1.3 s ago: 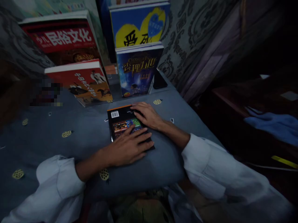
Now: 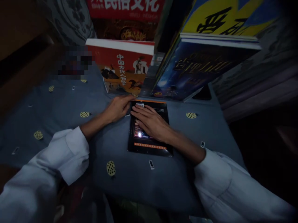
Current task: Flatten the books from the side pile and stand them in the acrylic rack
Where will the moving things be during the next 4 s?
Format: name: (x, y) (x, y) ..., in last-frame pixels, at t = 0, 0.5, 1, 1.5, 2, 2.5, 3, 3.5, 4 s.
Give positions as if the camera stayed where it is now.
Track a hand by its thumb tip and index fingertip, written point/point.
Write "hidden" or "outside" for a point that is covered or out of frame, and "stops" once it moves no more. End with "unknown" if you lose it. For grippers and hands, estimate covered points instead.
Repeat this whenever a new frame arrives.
left hand: (129, 103)/(137, 99) (130, 105)/(136, 100) (133, 108)/(136, 107) (140, 109)/(144, 106) (160, 109)/(168, 107) (161, 115)/(170, 112) (167, 161)/(174, 150) (166, 160)/(171, 153) (165, 158)/(173, 151)
right hand: (136, 120)/(127, 114) (133, 142)/(125, 134) (137, 162)/(127, 152) (163, 148)/(157, 135) (165, 148)/(158, 136) (176, 144)/(169, 130) (190, 135)/(182, 123) (173, 139)/(166, 128) (160, 119)/(152, 114)

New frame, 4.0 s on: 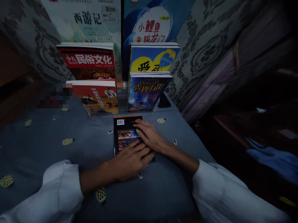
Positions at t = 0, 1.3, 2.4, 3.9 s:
black and orange lion book: (132, 138) (131, 137) (133, 139) (120, 138)
left hand: (149, 163)/(154, 154) (150, 165)/(154, 155) (119, 169)/(133, 165) (119, 139)/(120, 127)
right hand: (137, 130)/(132, 126) (140, 128)/(133, 123) (139, 140)/(135, 128) (133, 136)/(127, 132)

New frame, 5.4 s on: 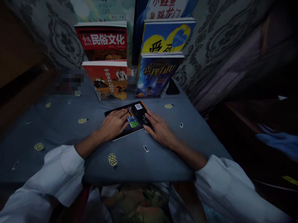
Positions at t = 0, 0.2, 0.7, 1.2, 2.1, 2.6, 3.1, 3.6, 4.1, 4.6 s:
black and orange lion book: (129, 120) (129, 121) (127, 125) (130, 123) (138, 125) (139, 127) (138, 127) (119, 127) (120, 124) (119, 123)
left hand: (128, 122)/(130, 115) (124, 119)/(122, 109) (125, 124)/(118, 115) (122, 118)/(116, 112) (117, 124)/(130, 122) (122, 116)/(127, 110) (124, 117)/(127, 110) (138, 124)/(134, 111) (140, 126)/(138, 118) (140, 123)/(136, 112)
right hand: (144, 126)/(143, 115) (144, 126)/(143, 115) (144, 126)/(142, 114) (149, 119)/(151, 112) (149, 122)/(139, 119) (129, 120)/(123, 114) (144, 113)/(138, 108) (146, 115)/(140, 113) (149, 113)/(143, 112) (147, 111)/(140, 112)

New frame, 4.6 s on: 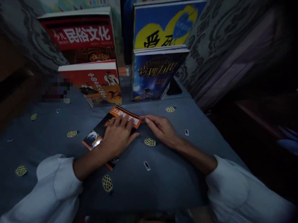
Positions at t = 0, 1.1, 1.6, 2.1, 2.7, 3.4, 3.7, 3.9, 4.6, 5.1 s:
black and orange lion book: (113, 136) (121, 131) (121, 130) (122, 131) (121, 132) (120, 133) (120, 132) (121, 132) (121, 131) (121, 134)
left hand: (137, 132)/(132, 120) (121, 125)/(115, 120) (135, 124)/(137, 113) (136, 158)/(143, 148) (136, 158)/(138, 153) (134, 152)/(135, 144) (110, 126)/(110, 117) (110, 127)/(109, 116) (106, 123)/(107, 118) (102, 123)/(106, 116)
right hand: (144, 120)/(136, 120) (139, 115)/(132, 114) (140, 118)/(132, 115) (139, 120)/(132, 116) (143, 139)/(132, 135) (143, 144)/(134, 142) (140, 143)/(134, 135) (138, 146)/(133, 135) (138, 139)/(141, 119) (136, 145)/(133, 141)

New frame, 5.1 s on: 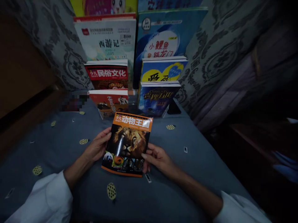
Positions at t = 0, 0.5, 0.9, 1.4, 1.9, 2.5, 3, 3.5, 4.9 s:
black and orange lion book: (128, 144) (117, 132) (111, 126) (113, 134) (113, 132) (110, 94) (116, 94) (118, 95) (113, 101)
left hand: (113, 133)/(116, 127) (103, 126)/(105, 121) (95, 127)/(98, 117) (99, 138)/(99, 136) (97, 135)/(101, 132) (97, 101)/(102, 93) (101, 100)/(104, 90) (99, 100)/(98, 97) (99, 102)/(98, 99)
right hand: (141, 154)/(137, 151) (129, 139)/(134, 141) (128, 133)/(127, 136) (130, 140)/(127, 142) (129, 136)/(123, 135) (129, 102)/(127, 104) (127, 103)/(129, 106) (128, 105)/(130, 104) (130, 107)/(126, 105)

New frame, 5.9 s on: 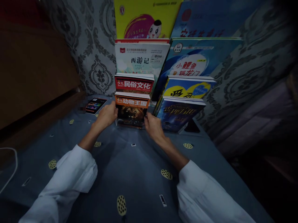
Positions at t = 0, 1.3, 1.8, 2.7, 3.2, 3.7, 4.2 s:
black book with red trim: (94, 105) (92, 106) (92, 106) (90, 131) (94, 147) (136, 180) (142, 180)
left hand: (116, 109)/(116, 107) (98, 115)/(94, 112) (100, 114)/(99, 111) (92, 122)/(91, 117) (96, 139)/(98, 129) (138, 154)/(138, 139) (97, 129)/(94, 123)
right hand: (145, 118)/(142, 116) (146, 132)/(142, 125) (144, 146)/(137, 141) (143, 148)/(136, 145) (143, 149)/(135, 146) (154, 145)/(149, 141) (162, 150)/(156, 145)

